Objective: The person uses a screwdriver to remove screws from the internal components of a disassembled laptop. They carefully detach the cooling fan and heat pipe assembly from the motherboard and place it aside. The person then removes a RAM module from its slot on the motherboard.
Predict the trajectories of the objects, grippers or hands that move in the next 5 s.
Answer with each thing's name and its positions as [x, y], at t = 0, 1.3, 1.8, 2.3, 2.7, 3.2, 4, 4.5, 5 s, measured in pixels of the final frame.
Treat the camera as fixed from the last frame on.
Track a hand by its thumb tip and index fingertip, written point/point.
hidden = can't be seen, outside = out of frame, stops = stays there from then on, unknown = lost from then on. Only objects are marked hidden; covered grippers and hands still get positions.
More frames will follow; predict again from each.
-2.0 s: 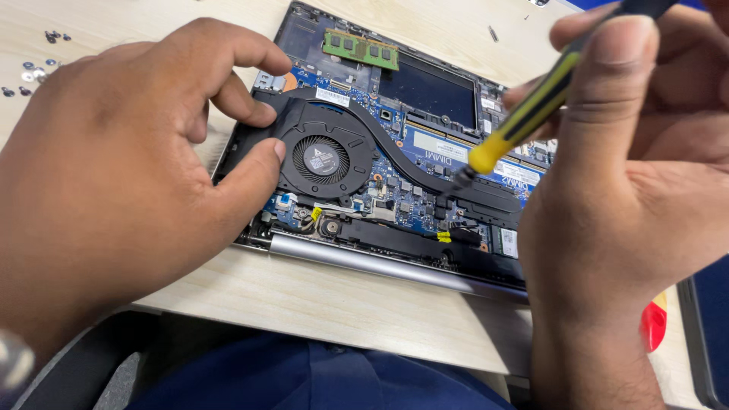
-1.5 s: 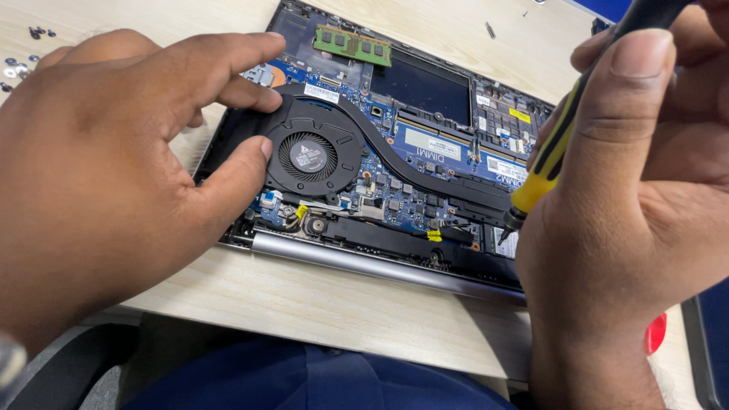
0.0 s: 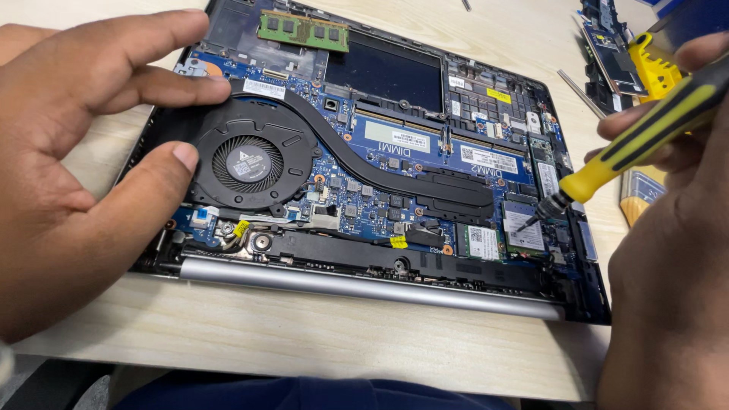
yellow and black screwdriver: [644, 134] [640, 161] [658, 153] [646, 91] [603, 109] [577, 115] [579, 123] [575, 124] [537, 113]
left hand: [174, 149]/[192, 26] [163, 121]/[184, 40] [160, 134]/[184, 48] [141, 174]/[185, 129] [152, 150]/[156, 76] [166, 118]/[172, 48] [159, 137]/[172, 102] [166, 127]/[186, 99] [160, 127]/[187, 124]
right hand: outside/[667, 121] outside/[691, 133] outside/[722, 121] [722, 145]/[709, 113] [683, 140]/[685, 114] [649, 134]/[668, 120] [612, 122]/[653, 122] [599, 117]/[655, 126] [560, 112]/[631, 124]

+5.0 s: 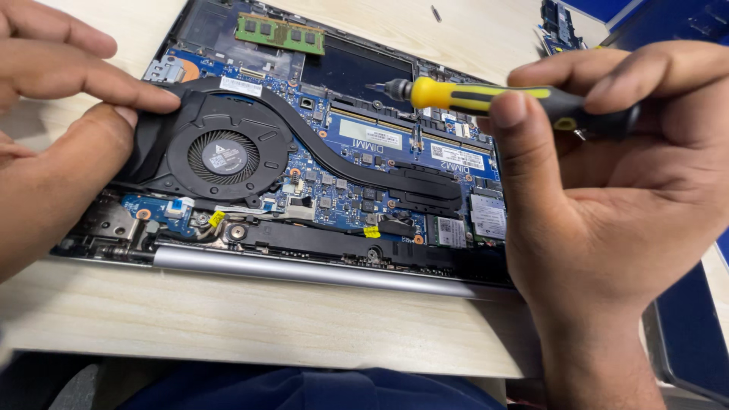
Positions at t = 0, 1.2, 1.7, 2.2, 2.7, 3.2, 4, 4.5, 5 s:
yellow and black screwdriver: [490, 100] [532, 111] [538, 116] [547, 105] [557, 99] [553, 67] [607, 123] [615, 119] [581, 136]
green RAM module: [280, 34] [280, 34] [280, 34] [280, 34] [280, 34] [280, 34] [284, 32] [289, 22] [294, 10]
left hand: [111, 113]/[141, 111] [146, 121]/[158, 83] [164, 127]/[171, 81] [172, 129]/[174, 78] [167, 128]/[164, 72] [195, 117]/[204, 72] [260, 37]/[263, 18] [256, 14]/[252, 21] outside/[267, 9]
right hand: [511, 100]/[575, 111] [578, 94]/outside [598, 93]/outside [619, 102]/outside [635, 102]/[711, 53] [558, 105]/[583, 55] [582, 90]/[581, 83] [586, 92]/[587, 85] [538, 106]/[549, 103]

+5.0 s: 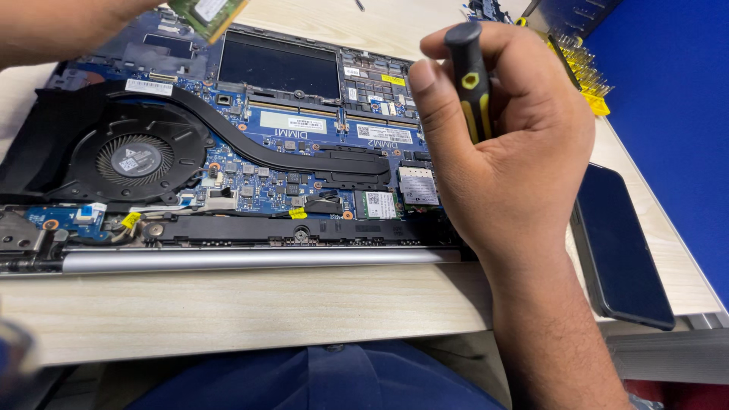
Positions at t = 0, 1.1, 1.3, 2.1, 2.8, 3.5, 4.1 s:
yellow and black screwdriver: [474, 97] [384, 184] [374, 188] [327, 159] [344, 159] [349, 156] [351, 158]
green RAM module: [210, 14] [287, 132] [275, 129] [274, 119] [278, 127] stops
left hand: outside/[182, 17] [262, 149]/[260, 107] [252, 158]/[241, 115] [246, 134]/[238, 110] [246, 144]/[239, 122] [248, 134]/[241, 119] [250, 138]/[239, 121]
right hand: [427, 72]/[440, 69] [312, 188]/[314, 126] [306, 182]/[302, 134] [304, 151]/[318, 134] [330, 161]/[319, 131] [329, 157]/[325, 130] [330, 162]/[331, 141]

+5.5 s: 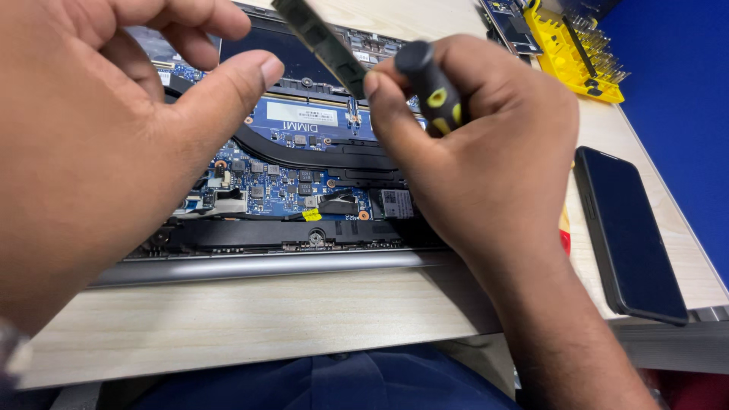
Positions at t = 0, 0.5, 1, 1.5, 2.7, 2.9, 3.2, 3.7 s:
yellow and black screwdriver: [435, 97] [441, 90] [412, 160] [378, 145] [398, 141] [401, 162] [398, 154] [394, 155]
green RAM module: [322, 43] [322, 46] [303, 133] [314, 105] [304, 105] [303, 104] stops
left hand: [271, 75]/[247, 51] [283, 64]/[281, 97] [248, 115]/[233, 149] [272, 104]/[246, 108] [265, 114]/[243, 106] [263, 111]/[245, 100] [265, 113]/[250, 94] [264, 136]/[240, 110]
right hand: [374, 85]/[395, 85] [358, 95]/[365, 114] [364, 147]/[371, 121] [356, 145]/[375, 128] [361, 131]/[374, 120] [358, 145]/[368, 140] [355, 141]/[365, 125] [358, 146]/[362, 126]

